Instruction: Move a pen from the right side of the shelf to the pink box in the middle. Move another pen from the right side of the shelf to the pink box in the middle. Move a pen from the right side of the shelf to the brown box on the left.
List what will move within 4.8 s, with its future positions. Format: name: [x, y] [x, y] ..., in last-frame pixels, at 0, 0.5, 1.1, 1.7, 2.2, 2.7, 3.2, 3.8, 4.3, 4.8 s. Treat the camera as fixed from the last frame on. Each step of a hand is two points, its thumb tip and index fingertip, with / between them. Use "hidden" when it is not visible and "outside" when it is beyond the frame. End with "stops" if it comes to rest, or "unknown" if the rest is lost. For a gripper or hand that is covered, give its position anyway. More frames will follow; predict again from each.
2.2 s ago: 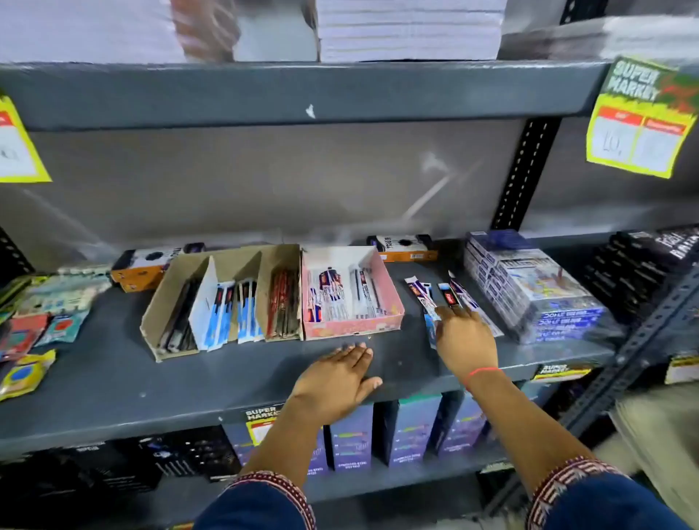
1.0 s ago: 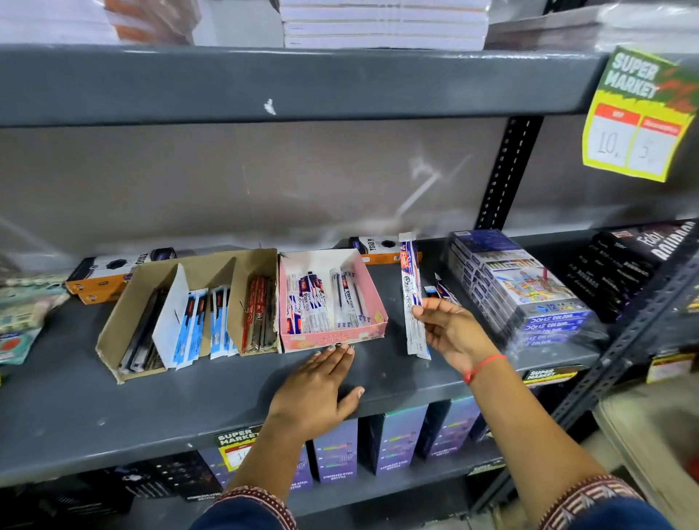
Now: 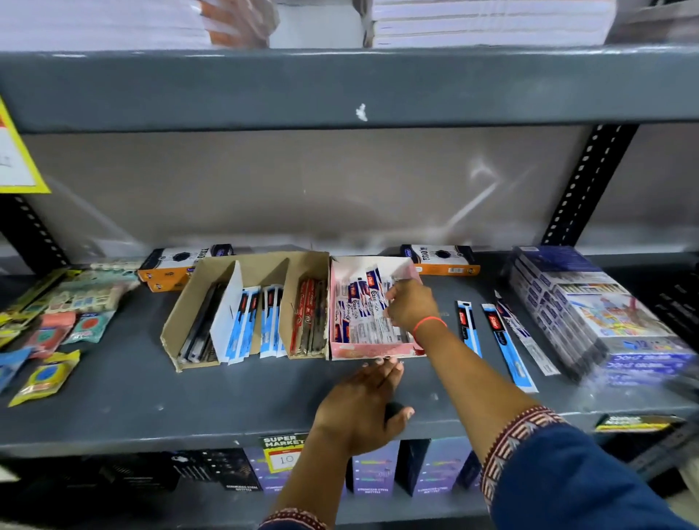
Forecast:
white packaged pen: [378, 297] [401, 308] hidden hidden hidden hidden hidden hidden hidden hidden
white packaged pen: [525, 333] [525, 333] [525, 333] [501, 317] [427, 313] [398, 311] [375, 297] hidden hidden hidden
left hand: [409, 400]/[402, 353] [412, 404]/[403, 355] [412, 405]/[404, 355] [410, 404]/[402, 354] [410, 404]/[399, 356] [410, 404]/[397, 360] [410, 403]/[399, 357] [410, 403]/[402, 354] [390, 406]/[384, 361] [380, 409]/[373, 360]
right hand: [398, 306]/[388, 303] [429, 290]/[415, 291] [530, 334]/[526, 324] [529, 340]/[536, 345] [432, 336]/[446, 323] [398, 337]/[406, 324] [387, 306]/[382, 306] [466, 310]/[471, 308] [467, 345]/[479, 342] [472, 331]/[481, 328]

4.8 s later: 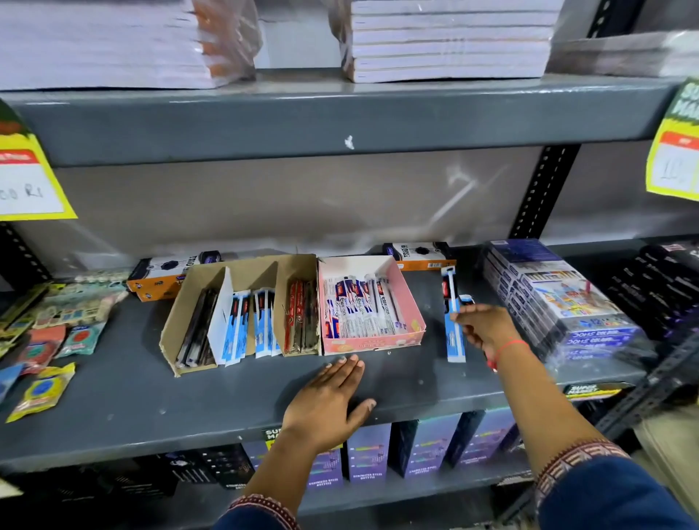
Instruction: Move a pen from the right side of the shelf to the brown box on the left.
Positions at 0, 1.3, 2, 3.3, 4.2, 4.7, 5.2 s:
blue packaged pen: [452, 314] [243, 333] [173, 327] hidden hidden hidden hidden
blue packaged pen: [466, 302] [466, 302] hidden [470, 309] [412, 267] [281, 277] [248, 293]
left hand: [372, 396]/[363, 353] [263, 401]/[247, 366] [225, 406]/[225, 387] [350, 383]/[332, 350] [334, 382]/[322, 350] [273, 385]/[259, 357] [265, 386]/[250, 356]
right hand: [450, 320]/[458, 316] [291, 325]/[287, 306] [255, 299]/[256, 297] [479, 320]/[487, 313] [403, 268]/[416, 260] [297, 289]/[299, 277] [272, 298]/[277, 287]

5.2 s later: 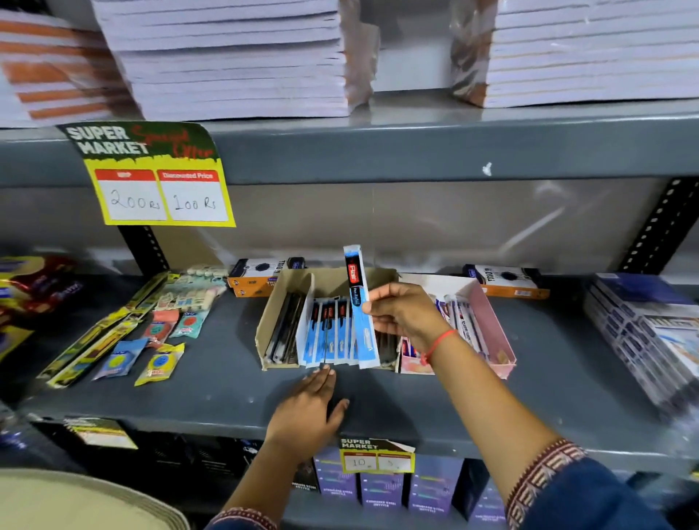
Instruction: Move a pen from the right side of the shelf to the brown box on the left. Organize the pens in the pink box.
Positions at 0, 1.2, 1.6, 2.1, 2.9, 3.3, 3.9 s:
bunch of white packaged pens: [454, 325] [454, 325] [454, 325] [454, 325] [441, 328] [435, 327] [435, 326]
left hand: [343, 394]/[329, 362] [330, 390]/[319, 361] [411, 408]/[404, 380] [433, 408]/[427, 377] stops
right hand: [361, 310]/[369, 300] [388, 284]/[383, 279] [485, 326]/[476, 309] [482, 333]/[476, 326] [486, 323]/[479, 318] [464, 328]/[462, 317] [458, 329]/[459, 326]

